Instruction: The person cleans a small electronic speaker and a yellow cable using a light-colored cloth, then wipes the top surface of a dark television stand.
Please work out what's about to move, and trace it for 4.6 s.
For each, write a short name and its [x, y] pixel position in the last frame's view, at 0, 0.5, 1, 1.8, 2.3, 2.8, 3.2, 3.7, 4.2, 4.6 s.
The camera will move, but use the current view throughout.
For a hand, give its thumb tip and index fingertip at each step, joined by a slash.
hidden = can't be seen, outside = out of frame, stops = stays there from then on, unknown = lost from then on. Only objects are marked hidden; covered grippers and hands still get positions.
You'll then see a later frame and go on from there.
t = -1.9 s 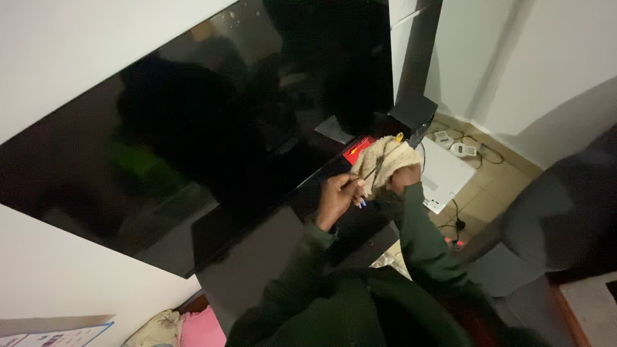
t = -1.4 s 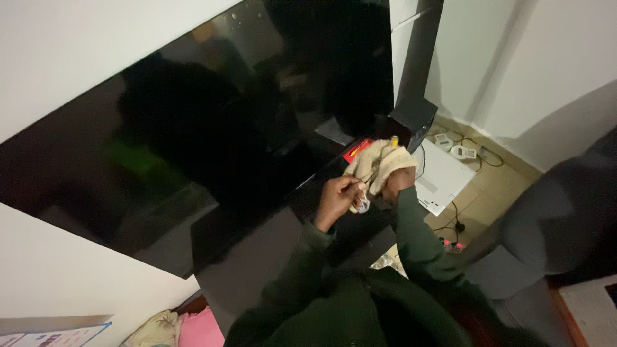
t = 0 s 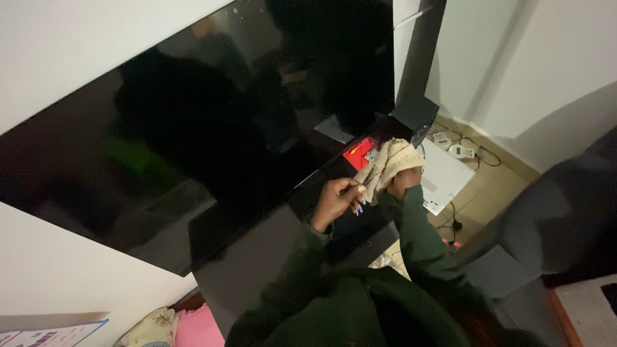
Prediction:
beige cloth: [389, 164] [379, 168] [378, 168] [381, 170] [385, 170] [381, 169] [385, 169] [388, 172] [380, 173] [377, 172]
thin cable with yellow plug: [364, 181] [364, 174] [360, 181] [360, 181] [362, 183] [360, 180] [363, 180] [366, 168] [362, 170] [364, 181]
left hand: [361, 188]/[364, 190] [354, 184]/[357, 189] [357, 185]/[359, 185] [355, 187]/[358, 188] [354, 188]/[356, 190] [351, 186]/[353, 186] [353, 185]/[355, 188] [348, 180]/[354, 184] [353, 184]/[359, 190] [358, 188]/[363, 193]
right hand: [389, 167]/[392, 154] [390, 164]/[387, 154] [379, 167]/[375, 161] [387, 163]/[383, 155] [396, 162]/[391, 156] [399, 161]/[392, 156] [400, 166]/[392, 156] [397, 167]/[389, 164] [382, 169]/[376, 170] [385, 170]/[379, 166]

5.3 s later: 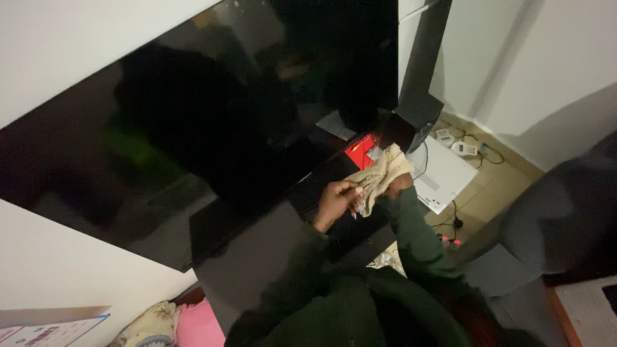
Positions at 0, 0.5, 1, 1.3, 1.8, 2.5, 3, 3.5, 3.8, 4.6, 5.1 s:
beige cloth: [382, 173] [386, 172] [384, 173] [382, 174] [381, 174] [376, 181] [376, 175] [378, 178] [377, 181] [376, 187] [382, 173]
thin cable with yellow plug: [361, 186] [371, 175] [362, 176] [357, 175] [356, 172] [356, 176] [352, 174] [347, 171] [352, 174] [352, 172] [341, 167]
left hand: [358, 189]/[362, 191] [357, 186]/[361, 192] [360, 180]/[367, 182] [353, 178]/[362, 182] [354, 176]/[360, 178] [350, 176]/[353, 173] [347, 174]/[352, 190] [340, 169]/[344, 187] [347, 173]/[349, 189] [347, 173]/[351, 187] [332, 167]/[341, 180]
right hand: [384, 170]/[380, 164] [406, 159]/[395, 152] [378, 173]/[376, 168] [380, 172]/[378, 161] [374, 171]/[376, 158] [362, 180]/[364, 166] [363, 183]/[365, 166] [373, 179]/[379, 159] [367, 182]/[368, 165] [370, 177]/[371, 163] [384, 165]/[386, 152]

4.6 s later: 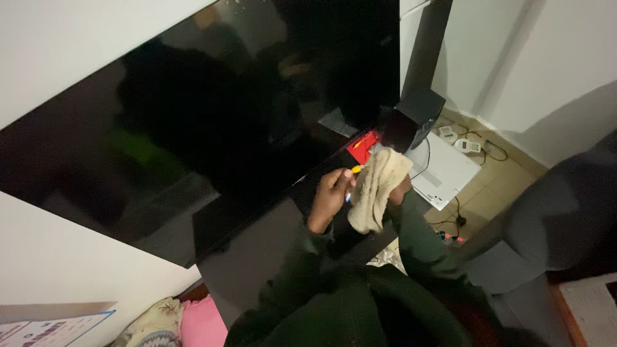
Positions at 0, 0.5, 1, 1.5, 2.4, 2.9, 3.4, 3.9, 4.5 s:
beige cloth: [378, 185] [384, 171] [391, 168] [371, 177] [372, 172] [377, 175] [378, 173] [371, 177] [374, 170]
thin cable with yellow plug: [354, 171] [342, 165] [335, 160] [341, 167] [346, 177] [357, 173] [355, 173] [351, 167] [352, 176]
left hand: [349, 171]/[352, 186] [333, 165]/[342, 179] [330, 164]/[339, 172] [341, 175]/[338, 178] [347, 175]/[351, 182] [353, 180]/[356, 188] [351, 175]/[357, 188] [345, 171]/[350, 186] [358, 176]/[363, 189]
right hand: [371, 176]/[372, 161] [386, 163]/[388, 151] [392, 161]/[393, 149] [364, 176]/[363, 164] [361, 178]/[362, 160] [370, 169]/[373, 157] [375, 165]/[371, 155] [365, 169]/[359, 163] [362, 171]/[362, 159]

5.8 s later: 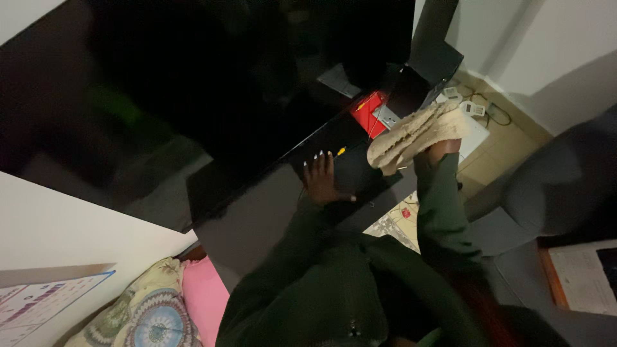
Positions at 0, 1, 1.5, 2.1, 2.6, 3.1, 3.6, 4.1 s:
beige cloth: [415, 135] [351, 162] [348, 158] [372, 151] [411, 129] [369, 155] [333, 160] [337, 126]
small flat black electronic box: [355, 179] [355, 179] [355, 179] [355, 179] [347, 165] [345, 173] [337, 168] [339, 166]
left hand: [353, 199]/[328, 154] [346, 203]/[329, 160] [346, 204]/[327, 162] [347, 201]/[321, 156] [346, 177]/[311, 158] [329, 174]/[331, 172] [330, 161]/[322, 150] [322, 160]/[309, 152]
right hand: [452, 120]/[439, 112] [357, 167]/[357, 158] [359, 155]/[359, 148] [391, 134]/[390, 132] [432, 117]/[431, 110] [377, 141]/[376, 132] [327, 191]/[326, 167] [336, 147]/[335, 125]

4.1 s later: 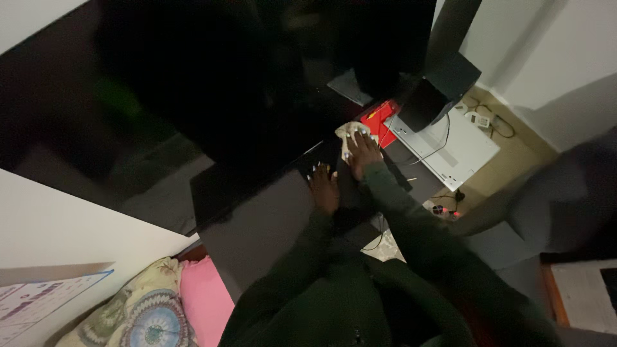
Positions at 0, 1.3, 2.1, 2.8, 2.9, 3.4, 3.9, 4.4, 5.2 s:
beige cloth: [352, 136] [358, 137] [350, 135] [364, 152] [362, 157] [350, 135] [369, 139] [360, 149] [349, 175]
left hand: [336, 170]/[322, 161] [330, 171]/[323, 159] [328, 177]/[323, 164] [350, 180]/[329, 159] [360, 199]/[334, 161] [362, 208]/[334, 162] [363, 205]/[336, 162] [357, 207]/[331, 163] [353, 199]/[325, 162]
right hand: [350, 157]/[350, 136] [352, 161]/[354, 139] [348, 151]/[346, 132] [365, 156]/[371, 137] [352, 185]/[349, 163] [347, 158]/[341, 139] [361, 126]/[372, 107] [353, 180]/[351, 155] [349, 194]/[338, 183]

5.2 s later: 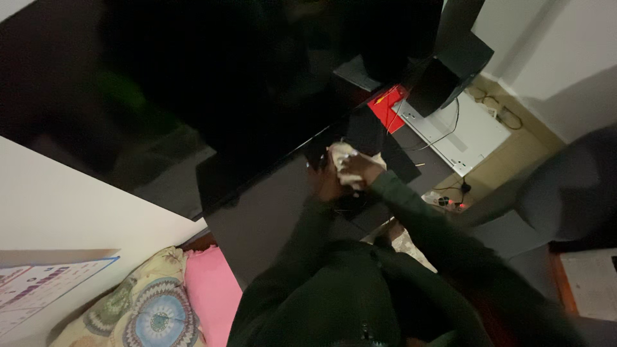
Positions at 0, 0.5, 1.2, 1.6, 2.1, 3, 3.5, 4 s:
beige cloth: [351, 162] [352, 160] [398, 148] [369, 160] [369, 121] [368, 139] [357, 120] [358, 111]
left hand: [355, 186]/[327, 148] [351, 178]/[318, 146] [336, 157]/[325, 142] [349, 161]/[339, 145] stops
right hand: [351, 181]/[340, 170] [352, 179]/[342, 175] [404, 150]/[410, 134] [365, 178]/[364, 164] [370, 120]/[372, 112] [360, 148]/[357, 137] [355, 126]/[356, 112] [357, 107]/[366, 100]

